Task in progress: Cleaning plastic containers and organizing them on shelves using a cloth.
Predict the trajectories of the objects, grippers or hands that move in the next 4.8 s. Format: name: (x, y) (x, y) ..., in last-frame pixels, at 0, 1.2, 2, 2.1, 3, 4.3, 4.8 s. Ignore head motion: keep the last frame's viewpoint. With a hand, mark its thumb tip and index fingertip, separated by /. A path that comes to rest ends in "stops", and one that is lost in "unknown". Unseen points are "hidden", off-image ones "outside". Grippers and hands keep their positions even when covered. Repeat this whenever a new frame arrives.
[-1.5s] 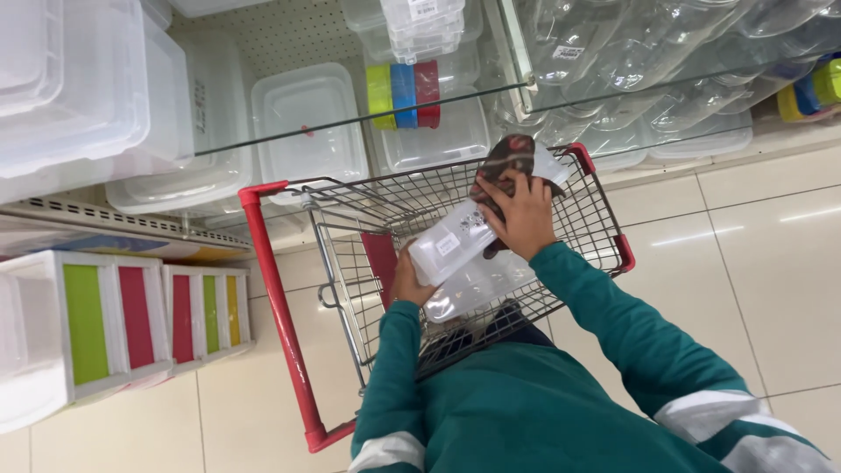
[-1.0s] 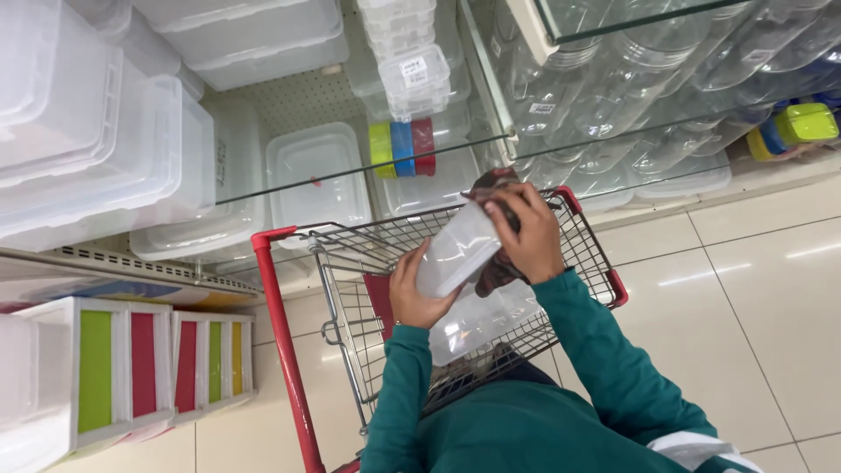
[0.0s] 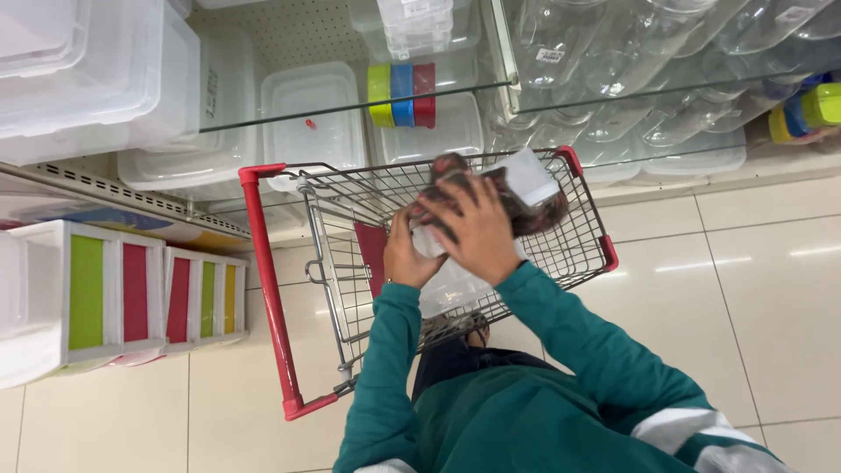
dark red patterned cloth: (460, 191) (538, 176) (500, 175) (500, 182) (543, 218) (468, 277) (509, 254)
large translucent compartment box: (484, 205) (473, 215) (457, 228) (454, 229) (464, 254) (458, 253) (446, 257)
left hand: (448, 241)/(416, 201) (438, 253)/(415, 213) (424, 266)/(394, 226) (423, 263)/(394, 226) (382, 264)/(392, 265) (397, 289)/(408, 295) (399, 280)/(401, 288)
right hand: (433, 225)/(425, 194) (526, 225)/(516, 167) (480, 211)/(483, 178) (473, 213)/(480, 179) (527, 221)/(552, 201) (435, 308)/(423, 275) (503, 244)/(518, 215)

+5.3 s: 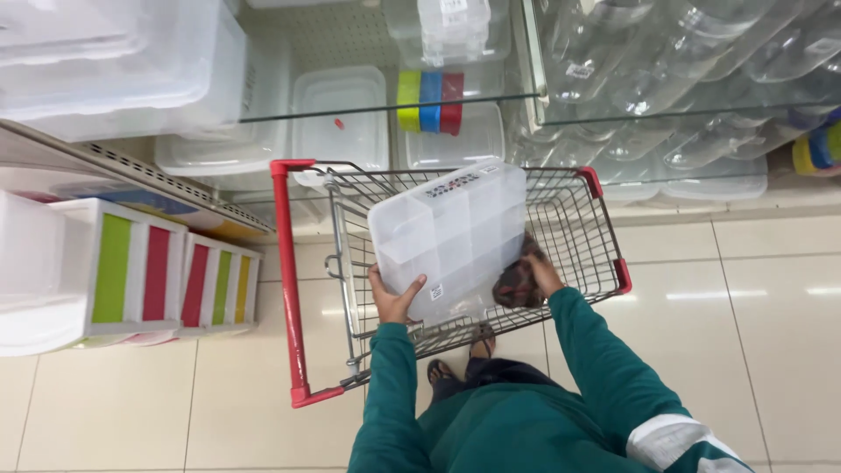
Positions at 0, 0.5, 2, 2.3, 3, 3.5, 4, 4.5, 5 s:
dark red patterned cloth: (519, 281) (569, 365) stops
large translucent compartment box: (449, 239) (472, 171) outside outside hidden hidden outside outside outside
left hand: (424, 278)/(388, 261) (413, 272)/(348, 222) outside unknown
right hand: (526, 254)/(522, 253) (615, 138)/(568, 120) unknown

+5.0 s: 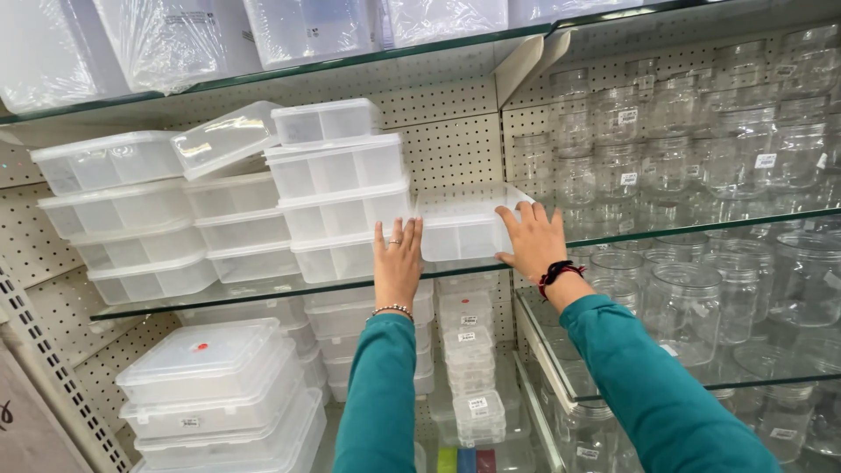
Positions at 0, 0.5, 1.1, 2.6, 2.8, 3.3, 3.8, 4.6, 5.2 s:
left hand: (416, 251)/(419, 214) (436, 273)/(417, 221) (445, 261)/(418, 208) (480, 438)/(473, 400) outside outside outside outside outside
right hand: (498, 257)/(500, 208) (475, 267)/(497, 217) (491, 237)/(514, 199) (518, 438)/(525, 404) outside outside outside outside outside

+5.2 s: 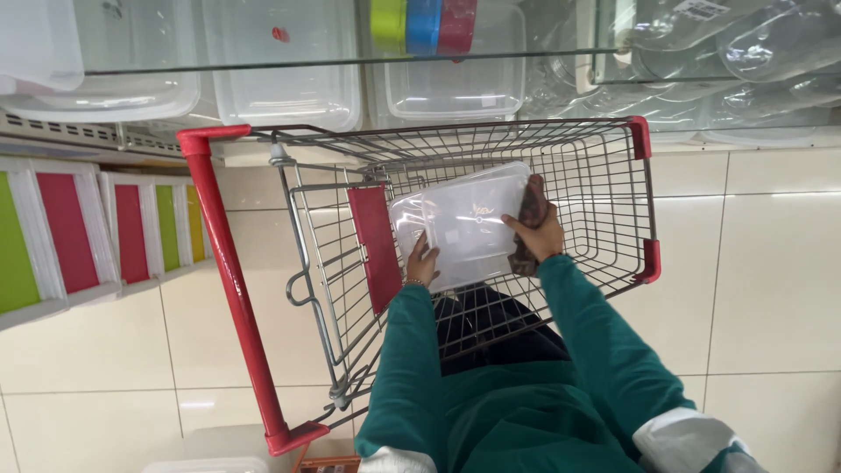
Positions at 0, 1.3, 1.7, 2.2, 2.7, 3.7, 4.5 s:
dark red patterned cloth: (531, 217) (553, 258) (543, 260) (529, 257) (495, 273) (656, 227) (532, 246)
large translucent compartment box: (460, 234) (476, 230) (441, 240) (437, 266) (516, 220) (497, 375) outside
small clear compartment box: hidden (536, 198) (545, 201) (514, 201) hidden hidden (539, 261)
left hand: (439, 250)/(425, 232) (454, 240)/(419, 231) (411, 237)/(360, 233) (393, 253)/(346, 247) (417, 231)/(420, 214) (406, 272)/(390, 235) (418, 262)/(385, 225)
right hand: (504, 221)/(539, 205) (566, 238)/(571, 245) (559, 248)/(579, 257) (536, 245)/(555, 245) (450, 278)/(449, 236) (614, 155)/(664, 120) (524, 248)/(499, 207)

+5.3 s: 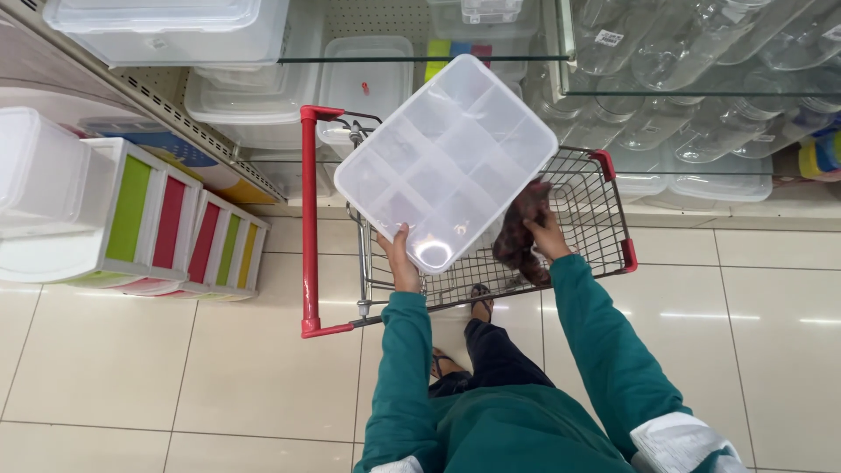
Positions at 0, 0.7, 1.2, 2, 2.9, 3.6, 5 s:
dark red patterned cloth: (523, 230) (499, 241) (499, 241) (499, 241) (499, 241) (499, 241) (470, 252)
large translucent compartment box: (445, 162) outside hidden hidden hidden hidden hidden
left hand: (402, 227)/(386, 219) (451, 39)/(456, 26) unknown
right hand: (528, 214)/(540, 201) outside unknown

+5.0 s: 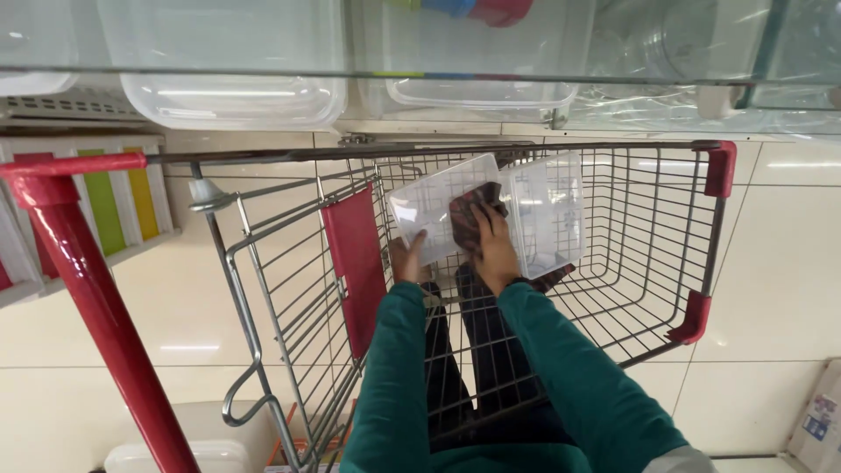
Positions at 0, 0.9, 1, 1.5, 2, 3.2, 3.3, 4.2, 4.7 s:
dark red patterned cloth: (476, 217) (512, 179) (608, 125) (681, 127) (718, 59) (793, 135) outside (550, 146) (626, 115)
small clear four-compartment box: (444, 208) (518, 140) (514, 131) (611, 82) (655, 76) outside outside outside outside
left hand: (421, 232)/(412, 232) (434, 220)/(427, 177) (458, 210)/(429, 170) (498, 168)/(523, 115) (810, 285)/(548, 149) unknown
right hand: (470, 248)/(474, 201) (476, 288)/(501, 224) (580, 251)/(649, 180) (714, 376)/outside unknown

